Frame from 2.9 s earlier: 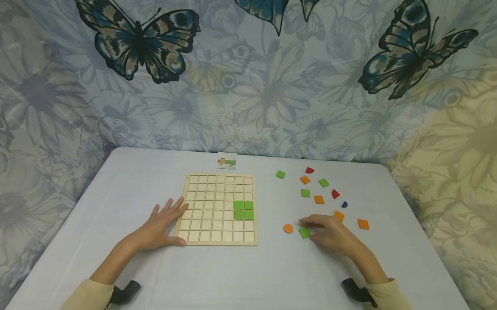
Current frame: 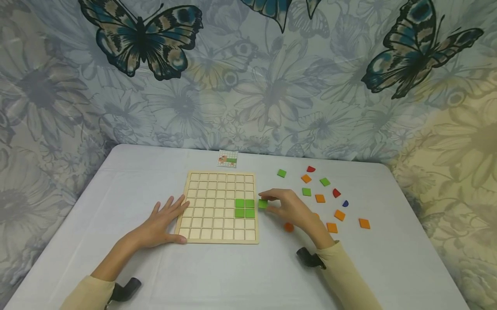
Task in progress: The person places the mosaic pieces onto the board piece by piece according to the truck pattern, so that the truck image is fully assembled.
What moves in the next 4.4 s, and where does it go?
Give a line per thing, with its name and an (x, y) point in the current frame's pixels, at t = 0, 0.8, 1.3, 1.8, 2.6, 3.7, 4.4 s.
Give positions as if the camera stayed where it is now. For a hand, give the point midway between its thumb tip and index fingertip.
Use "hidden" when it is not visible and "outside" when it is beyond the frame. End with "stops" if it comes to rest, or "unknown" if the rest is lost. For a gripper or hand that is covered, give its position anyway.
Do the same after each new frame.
green square tile: (263, 204) (249, 202) (240, 204) (234, 203) stops
right hand: (269, 204) (255, 202) (246, 204) (238, 202) (234, 203) (234, 203) (247, 200)

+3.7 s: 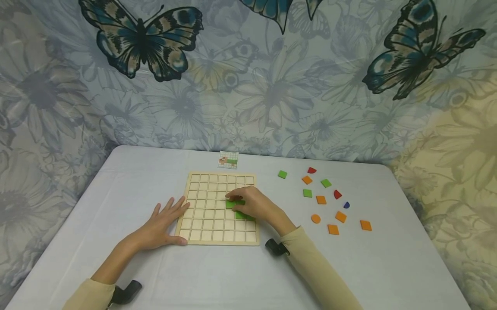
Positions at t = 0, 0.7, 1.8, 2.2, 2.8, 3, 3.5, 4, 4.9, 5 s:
green square tile: (308, 194) (308, 194) (308, 194) (308, 194) (308, 194) (308, 194) (308, 193) (307, 192) (295, 191) (292, 191)
right hand: (235, 205) (248, 201) (287, 195) (302, 192) (318, 192) (320, 192) (318, 192) (316, 192) (304, 190) (302, 191)

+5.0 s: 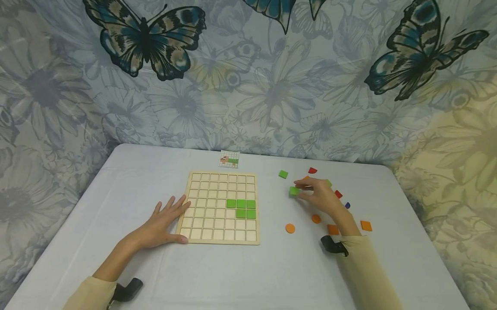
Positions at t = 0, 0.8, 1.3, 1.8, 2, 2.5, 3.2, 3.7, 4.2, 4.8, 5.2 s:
green square tile: (294, 191) (274, 191) (265, 192) (256, 195) (254, 196) (248, 197) (229, 200) (223, 201) stops
right hand: (303, 191) (282, 191) (273, 191) (263, 194) (261, 195) (255, 196) (236, 200) (230, 200) stops

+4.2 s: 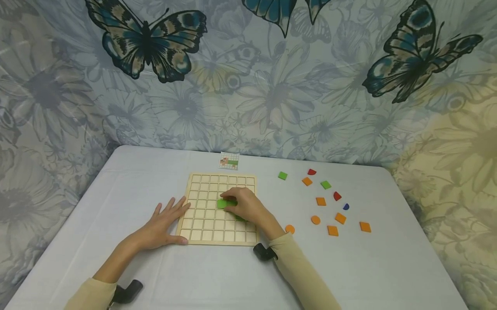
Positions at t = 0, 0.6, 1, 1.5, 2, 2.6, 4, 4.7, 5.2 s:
green square tile: (283, 176) (283, 176) (283, 176) (283, 176) (283, 176) (283, 176) (279, 179) (262, 184) (252, 189)
right hand: (228, 204) (227, 205) (229, 204) (246, 193) (265, 181) (285, 175) (286, 177) (268, 183) (257, 190)

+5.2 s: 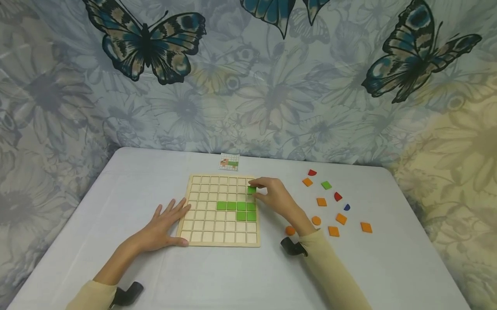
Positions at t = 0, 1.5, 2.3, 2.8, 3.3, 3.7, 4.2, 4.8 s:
green square tile: (252, 190) (231, 215) stops
right hand: (257, 190) (235, 215) (235, 215) (250, 206) (275, 197) (293, 194) (312, 191) (334, 184)

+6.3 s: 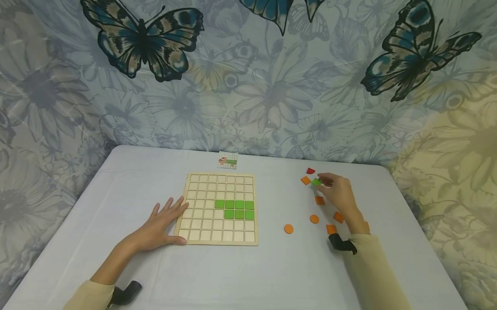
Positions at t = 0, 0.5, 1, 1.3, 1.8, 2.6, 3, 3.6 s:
green square tile: (316, 182) (300, 184) (288, 188) (280, 194) (270, 196) (248, 205) (238, 209) (225, 212)
right hand: (326, 182) (309, 185) (297, 189) (288, 193) (277, 196) (256, 206) (246, 209) (231, 213)

